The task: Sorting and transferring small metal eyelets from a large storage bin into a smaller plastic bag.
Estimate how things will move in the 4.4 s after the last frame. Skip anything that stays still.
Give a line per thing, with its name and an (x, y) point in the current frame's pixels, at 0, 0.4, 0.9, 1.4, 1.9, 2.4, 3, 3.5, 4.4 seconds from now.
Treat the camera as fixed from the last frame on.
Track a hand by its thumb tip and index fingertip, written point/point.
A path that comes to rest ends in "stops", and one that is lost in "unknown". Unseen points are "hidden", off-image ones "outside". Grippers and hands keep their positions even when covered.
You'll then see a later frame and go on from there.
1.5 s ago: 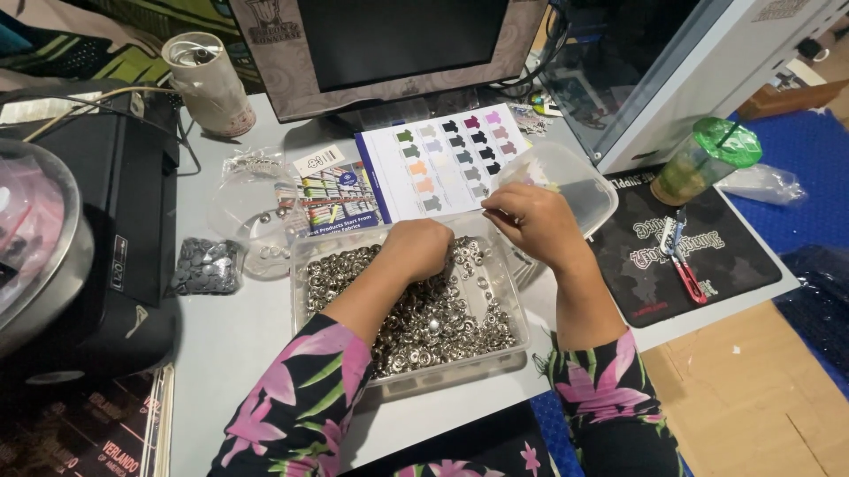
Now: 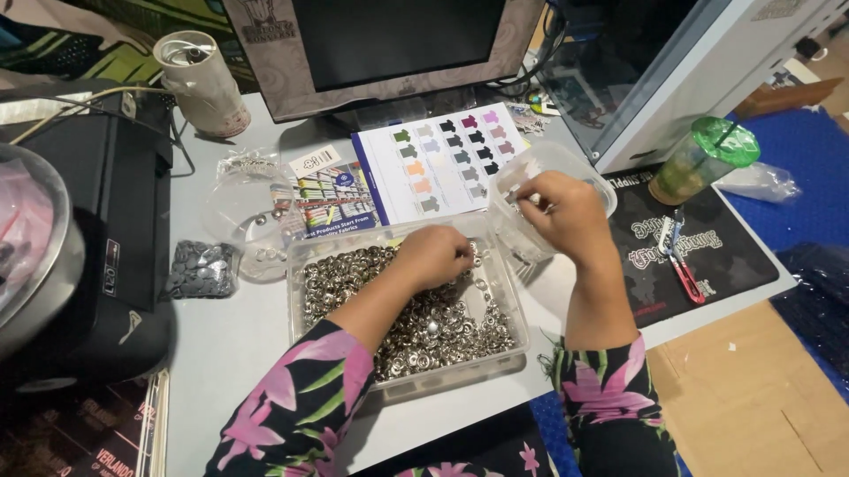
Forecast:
left hand: (470, 268)/(468, 264) (464, 279)/(458, 275) (475, 249)/(469, 253) (469, 222)/(485, 216) (491, 306)/(496, 302) (482, 302)/(483, 299) (489, 310)/(490, 305) (471, 241)/(478, 242) (376, 334)/(386, 318)
right hand: (520, 200)/(518, 196) (543, 202)/(538, 196) (493, 214)/(492, 211) (483, 219)/(477, 217) (550, 189)/(538, 184) (532, 195)/(528, 186) (512, 199)/(509, 195) (468, 234)/(470, 221) (508, 239)/(497, 230)

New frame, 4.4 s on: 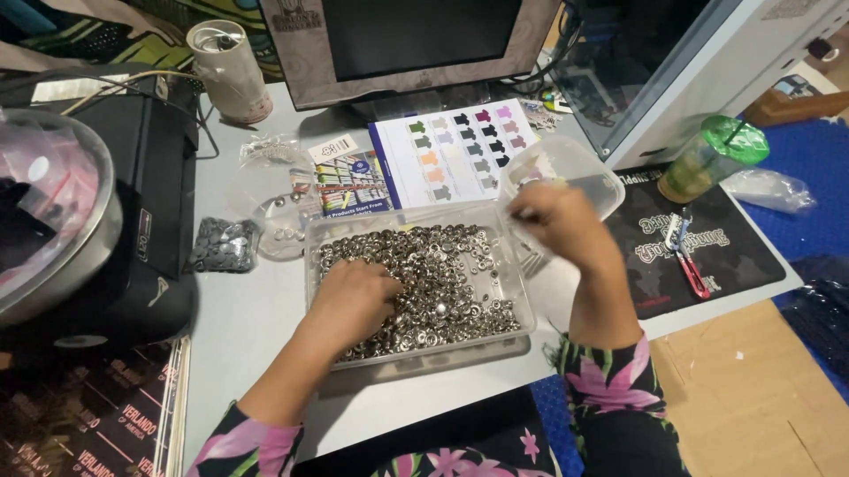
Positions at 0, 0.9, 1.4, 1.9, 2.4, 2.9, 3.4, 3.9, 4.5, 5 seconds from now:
small clear plastic tub: (562, 188) (562, 188) (562, 188) (562, 188) (562, 188) (553, 197) (477, 126) (381, 160) (369, 170) (369, 170)
left hand: (386, 311)/(395, 296) (389, 281)/(376, 292) (439, 271)/(434, 275) (486, 284)/(476, 281) (493, 286)/(484, 294) (485, 247)/(481, 248) (406, 133)/(408, 138) (371, 179)/(378, 171) (371, 220)/(374, 206) (379, 294)/(385, 289)
right hand: (516, 224)/(505, 215) (485, 242)/(487, 231) (547, 210)/(542, 202) (533, 202)/(533, 193) (543, 195)/(543, 188) (608, 194)/(609, 171) (541, 131)/(549, 93) (431, 161)/(441, 137) (418, 202)/(421, 199) (458, 276)/(445, 284)

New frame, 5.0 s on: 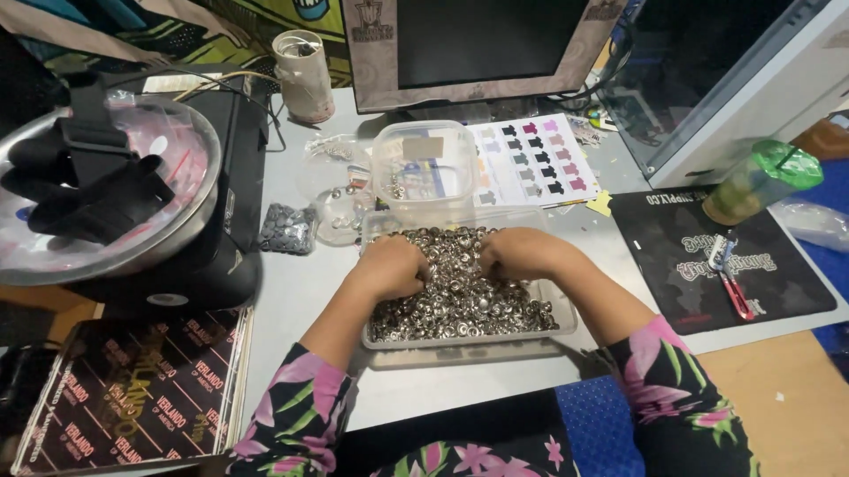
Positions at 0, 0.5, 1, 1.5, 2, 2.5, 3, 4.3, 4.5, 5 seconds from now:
left hand: (423, 283)/(428, 280) (431, 273)/(434, 264) (427, 266)/(429, 258) (416, 264)/(422, 262) (414, 276)/(411, 269) (419, 252)/(422, 250) (409, 249)/(409, 256) (405, 264)/(405, 263) (410, 262)/(419, 262) (416, 288)/(421, 281)
right hand: (500, 273)/(486, 279) (456, 265)/(450, 271) (484, 255)/(481, 257) (466, 262)/(442, 257) (483, 275)/(484, 273) (453, 261)/(447, 264) (463, 210)/(468, 210) (478, 272)/(474, 275) (497, 253)/(492, 256) (444, 309)/(444, 290)

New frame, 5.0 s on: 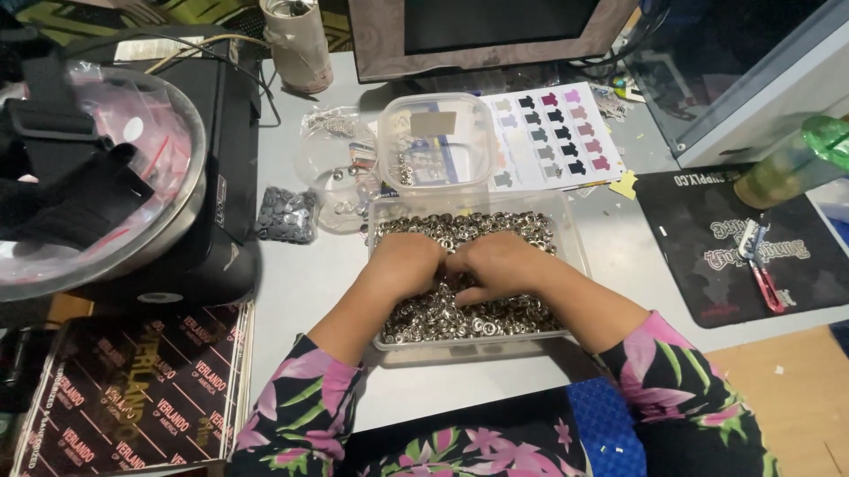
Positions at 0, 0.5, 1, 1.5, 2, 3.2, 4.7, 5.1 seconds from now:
left hand: (427, 279)/(432, 271) (418, 251)/(424, 255) (436, 294)/(446, 282) (422, 258)/(429, 250) (426, 240)/(438, 233) (413, 233)/(432, 234) (440, 243)/(437, 238) (441, 241)/(438, 240)
right hand: (458, 304)/(458, 282) (461, 311)/(457, 302) (498, 252)/(491, 258) (446, 294)/(440, 289) (448, 279)/(429, 283) (432, 287)/(444, 288) (452, 235)/(443, 229) (452, 234)/(442, 230)

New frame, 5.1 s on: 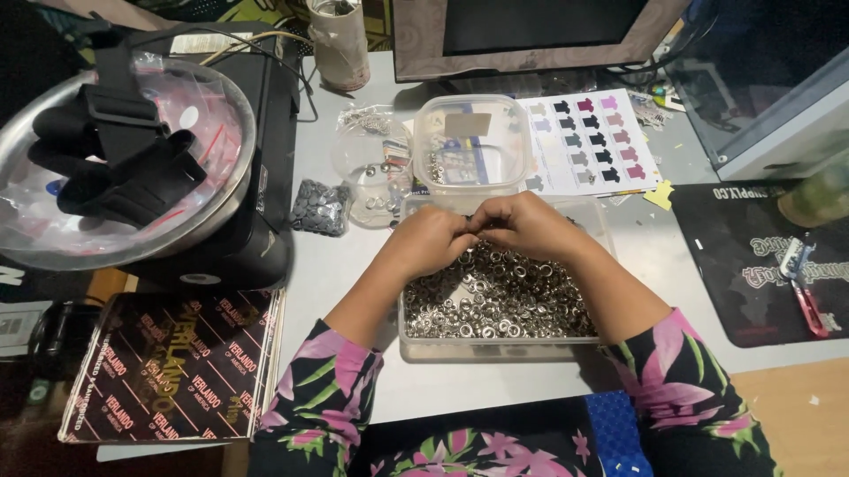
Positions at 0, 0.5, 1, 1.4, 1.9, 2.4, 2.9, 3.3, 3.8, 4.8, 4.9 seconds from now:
small metal eyelet: (472, 232) (470, 229) (469, 226) (473, 225) (470, 203) (496, 165) hidden hidden hidden hidden hidden
left hand: (470, 242)/(466, 241) (468, 239)/(462, 247) (464, 227)/(476, 230) (465, 227)/(477, 228) (461, 211)/(478, 207) (438, 243)/(441, 242) (440, 220)/(462, 213) (434, 238)/(457, 238) (437, 236)/(449, 237) (435, 237)/(435, 245) (433, 237)/(433, 246)
right hand: (481, 236)/(471, 232) (478, 237)/(472, 232) (477, 234)/(470, 225) (481, 235)/(480, 226) (480, 209)/(470, 205) (503, 179)/(491, 172) (423, 323)/(416, 294) (468, 275)/(463, 273) (507, 268)/(517, 264) (531, 245)/(530, 250) (531, 247)/(529, 250)

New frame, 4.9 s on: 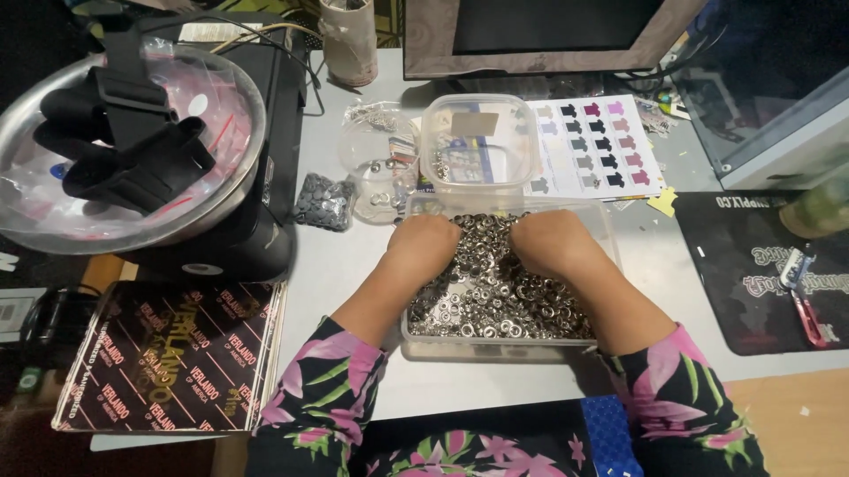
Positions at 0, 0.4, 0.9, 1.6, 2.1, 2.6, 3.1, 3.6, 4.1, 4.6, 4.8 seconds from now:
left hand: (438, 237)/(438, 247) (441, 254)/(444, 258) (435, 240)/(458, 232) (443, 212)/(453, 208) (447, 216)/(454, 211) (442, 244)/(453, 240) (458, 290)/(462, 289) (462, 281)/(462, 283) (454, 283)/(455, 275) (468, 231)/(466, 232) (473, 220)/(478, 219)
right hand: (535, 250)/(533, 253) (518, 244)/(521, 250) (461, 259)/(450, 259) (427, 337)/(418, 298) (472, 295)/(472, 305) (534, 247)/(532, 252) (501, 258)/(494, 260) (490, 268)/(489, 271) (485, 283)/(481, 280) (467, 250)/(466, 230) (479, 225)/(475, 218)

